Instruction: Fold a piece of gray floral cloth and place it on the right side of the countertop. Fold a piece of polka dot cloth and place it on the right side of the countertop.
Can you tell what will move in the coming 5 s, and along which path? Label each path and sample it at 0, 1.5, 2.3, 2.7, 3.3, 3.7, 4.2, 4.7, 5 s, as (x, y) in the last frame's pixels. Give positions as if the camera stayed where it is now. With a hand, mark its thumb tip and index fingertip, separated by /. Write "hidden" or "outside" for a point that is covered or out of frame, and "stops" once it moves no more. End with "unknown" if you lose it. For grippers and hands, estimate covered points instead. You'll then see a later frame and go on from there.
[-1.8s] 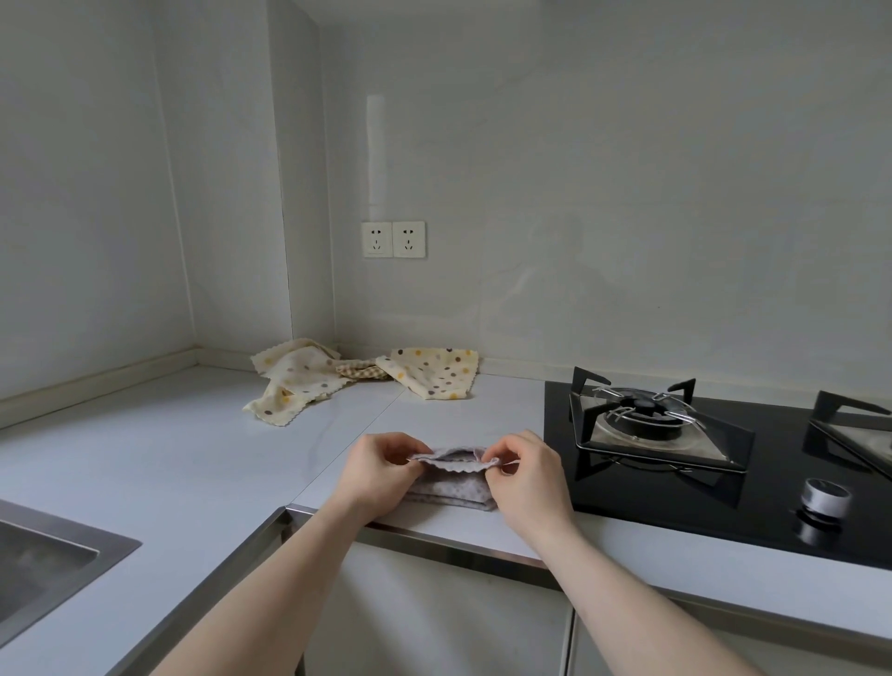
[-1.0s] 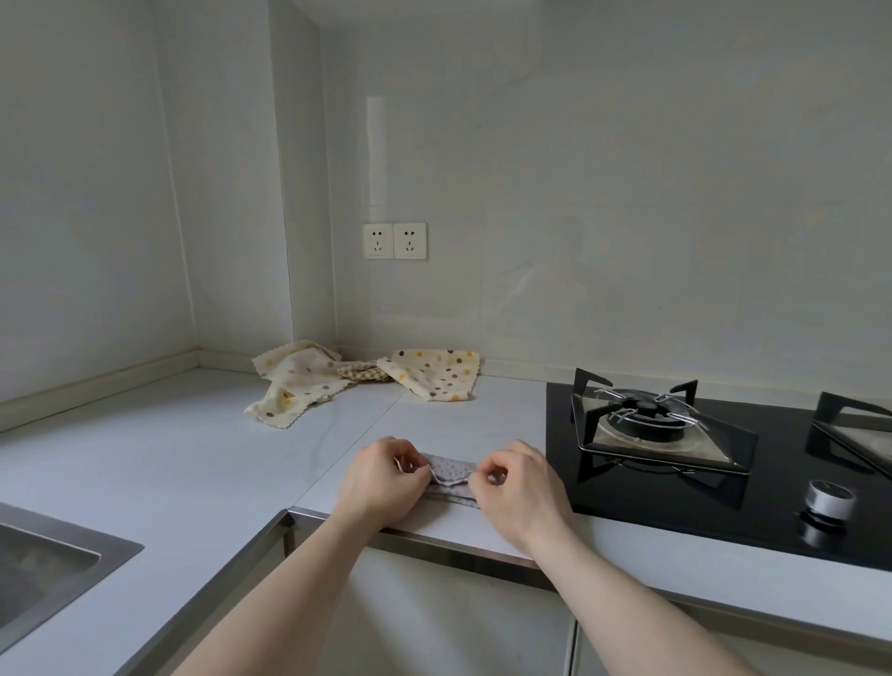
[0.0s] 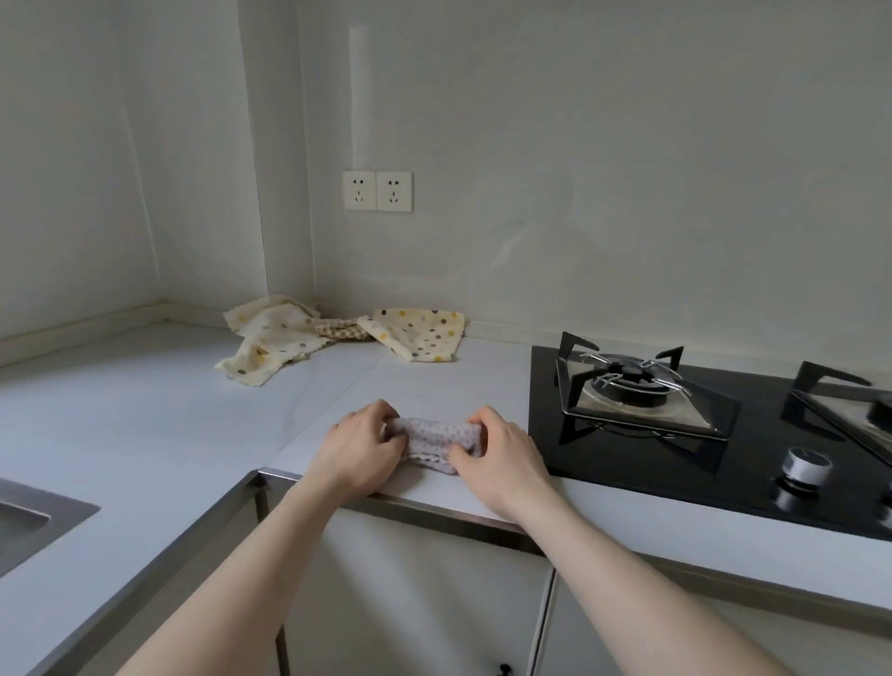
gray floral cloth: (433, 442) outside outside outside outside outside outside outside hidden
left hand: (400, 431)/(395, 427) outside outside outside outside outside outside outside (855, 362)/(874, 388)
right hand: (451, 443)/(465, 433) outside outside outside outside outside outside outside (823, 340)/(785, 318)

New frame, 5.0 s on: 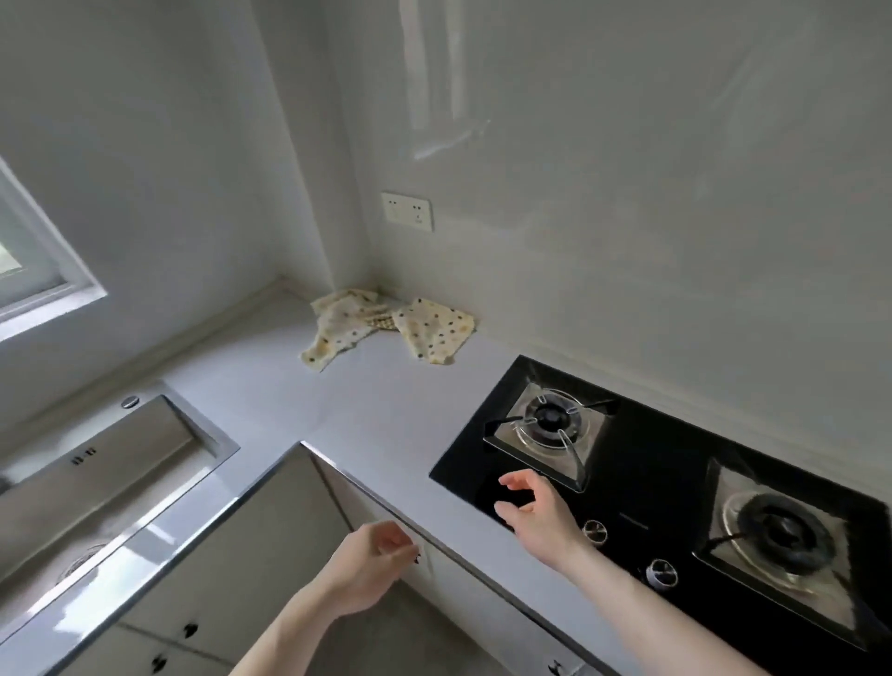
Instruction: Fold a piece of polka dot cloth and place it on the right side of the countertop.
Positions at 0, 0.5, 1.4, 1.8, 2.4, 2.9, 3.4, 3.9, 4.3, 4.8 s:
cream polka dot cloth: (332, 337) (332, 337) (314, 322) (312, 325) (228, 317) (174, 334) (238, 360) (288, 404) (334, 334) (373, 446)
left hand: (418, 551)/(414, 563) (324, 451)/(321, 453) (311, 373)/(319, 366) (314, 366)/(317, 360) (240, 292)/(237, 283) (225, 310)/(228, 313) (248, 322)/(250, 321) (284, 349)/(281, 355) (294, 290)/(293, 297) (312, 449)/(314, 453)
right hand: (503, 509)/(504, 485) (402, 413)/(402, 399) (350, 379)/(359, 369) (342, 390)/(353, 382) (301, 376)/(307, 364) (270, 359)/(297, 328) (300, 382)/(302, 389) (359, 417)/(354, 420) (394, 342)/(394, 343) (419, 498)/(420, 497)

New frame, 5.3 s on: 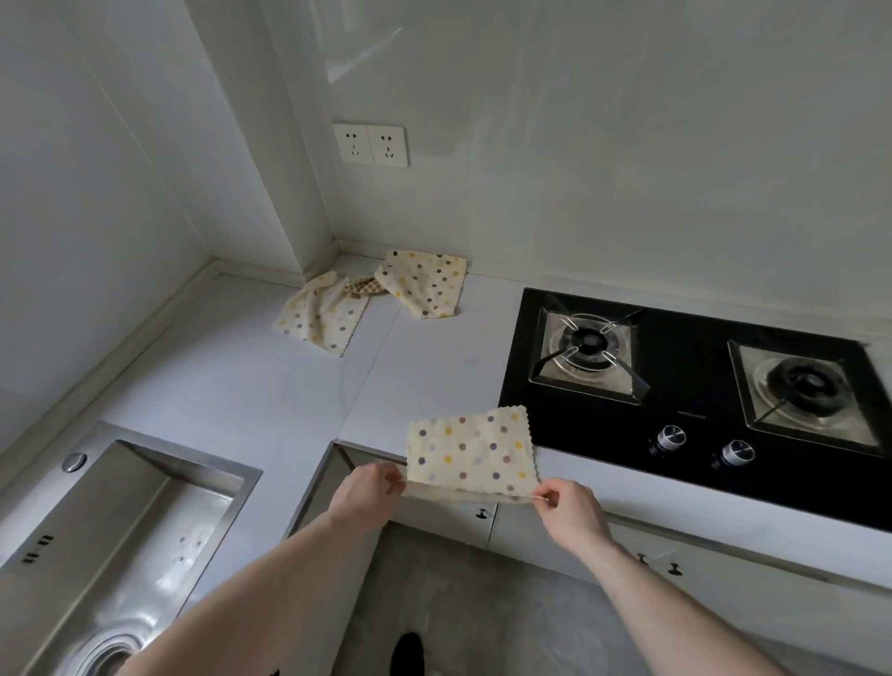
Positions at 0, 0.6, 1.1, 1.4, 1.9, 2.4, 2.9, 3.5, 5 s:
cream polka dot cloth: (471, 454) (464, 442) (465, 439) (468, 438) (467, 439) (461, 440) (473, 450) (476, 449) (433, 439)
left hand: (397, 480)/(400, 485) (398, 429)/(400, 436) (398, 422)/(404, 420) (411, 428)/(408, 414) (409, 424)/(414, 422) (403, 419)/(400, 412) (401, 467)/(416, 442) (413, 487)/(434, 457) (406, 432)/(413, 415)
right hand: (537, 496)/(533, 494) (534, 435)/(529, 429) (521, 409)/(519, 404) (520, 407)/(520, 402) (503, 424)/(524, 419) (512, 428)/(525, 418) (530, 452)/(549, 440) (517, 468)/(536, 471) (424, 440)/(426, 433)

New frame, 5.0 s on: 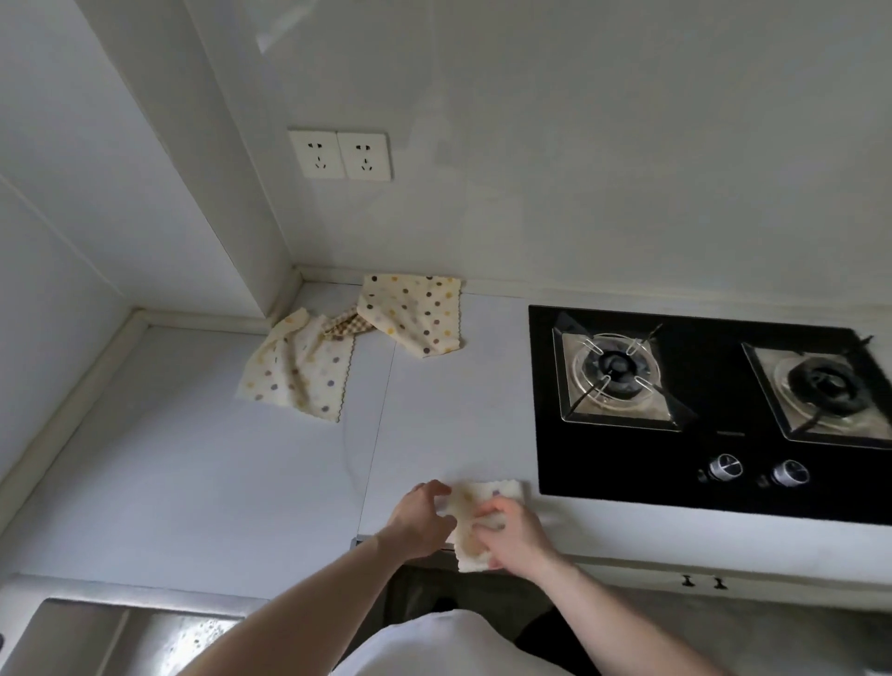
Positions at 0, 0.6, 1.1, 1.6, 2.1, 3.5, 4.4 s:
cream polka dot cloth: (484, 521) (493, 528) (490, 501) (484, 516) (489, 519) (732, 548) outside
left hand: (448, 517)/(447, 488) (467, 517)/(457, 493) (461, 485)/(473, 477) (467, 525)/(465, 503) (468, 511)/(459, 504) (678, 505)/(674, 495) outside
right hand: (476, 528)/(475, 517) (505, 511)/(511, 492) (512, 488)/(506, 486) (511, 529)/(502, 515) (511, 551)/(500, 511) (703, 560)/(705, 540) outside

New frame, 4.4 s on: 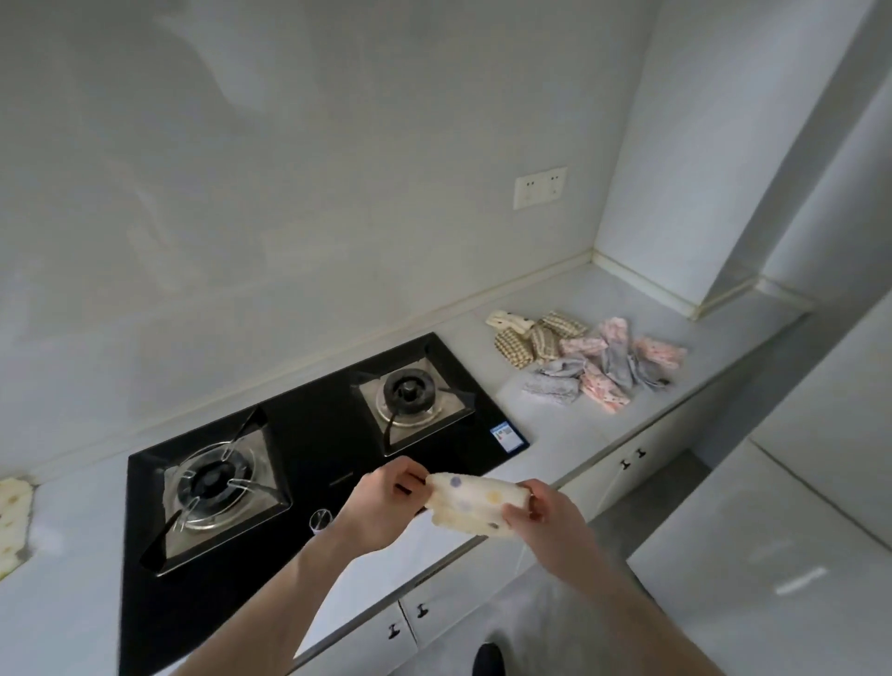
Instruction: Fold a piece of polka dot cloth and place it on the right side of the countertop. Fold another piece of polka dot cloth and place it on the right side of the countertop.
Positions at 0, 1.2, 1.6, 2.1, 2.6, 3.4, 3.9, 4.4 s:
cream polka dot cloth: (477, 505) (612, 322) (609, 313) (598, 305) (609, 301) hidden hidden hidden
left hand: (432, 484)/(433, 476) (544, 359)/(539, 355) (558, 348)/(552, 345) (552, 351)/(547, 348) (539, 378)/(532, 373) (312, 659)/(302, 647) outside outside
right hand: (509, 499)/(516, 493) (623, 338)/(622, 339) (615, 338)/(615, 336) (601, 325)/(603, 320) (580, 340)/(573, 327) (359, 534)/(331, 516) outside outside

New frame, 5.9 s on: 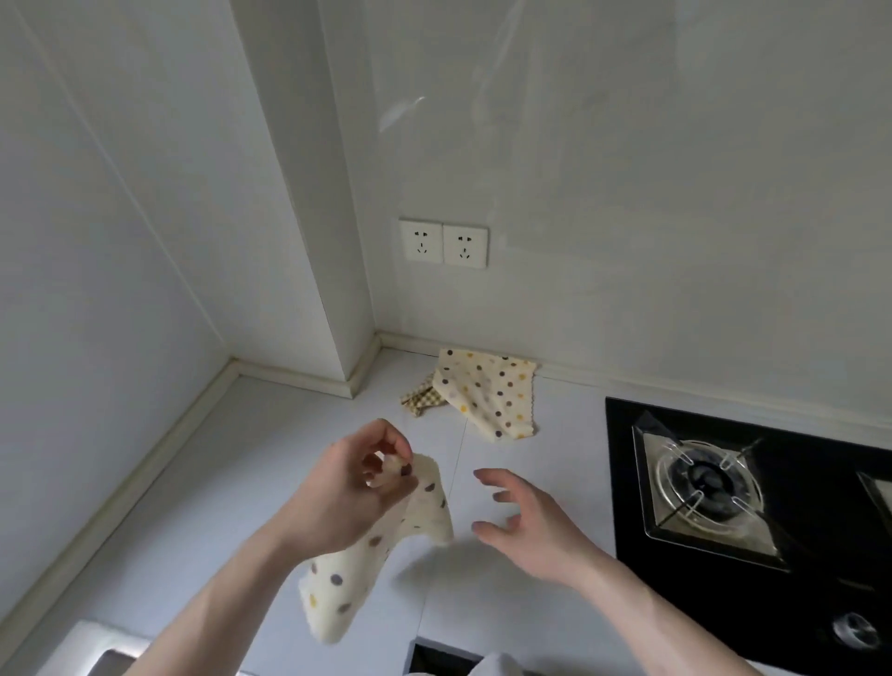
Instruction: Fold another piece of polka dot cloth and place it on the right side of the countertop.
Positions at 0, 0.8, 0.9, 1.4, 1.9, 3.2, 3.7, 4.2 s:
cream polka dot cloth: (374, 544) (471, 472) (477, 459) (507, 545) (502, 592) (502, 569) (499, 576) (491, 572)
left hand: (412, 474)/(404, 462) (418, 432)/(422, 435) (421, 427)/(425, 429) (440, 575)/(443, 582) (441, 621)/(442, 625) (427, 542)/(436, 533) (465, 613)/(479, 584) (450, 622)/(469, 587)
right hand: (474, 521)/(476, 470) (544, 454)/(547, 450) (558, 448)/(561, 444) (579, 593)/(569, 591) (574, 626)/(561, 619) (563, 534)/(558, 526) (549, 568)/(558, 567) (534, 554)/(539, 557)

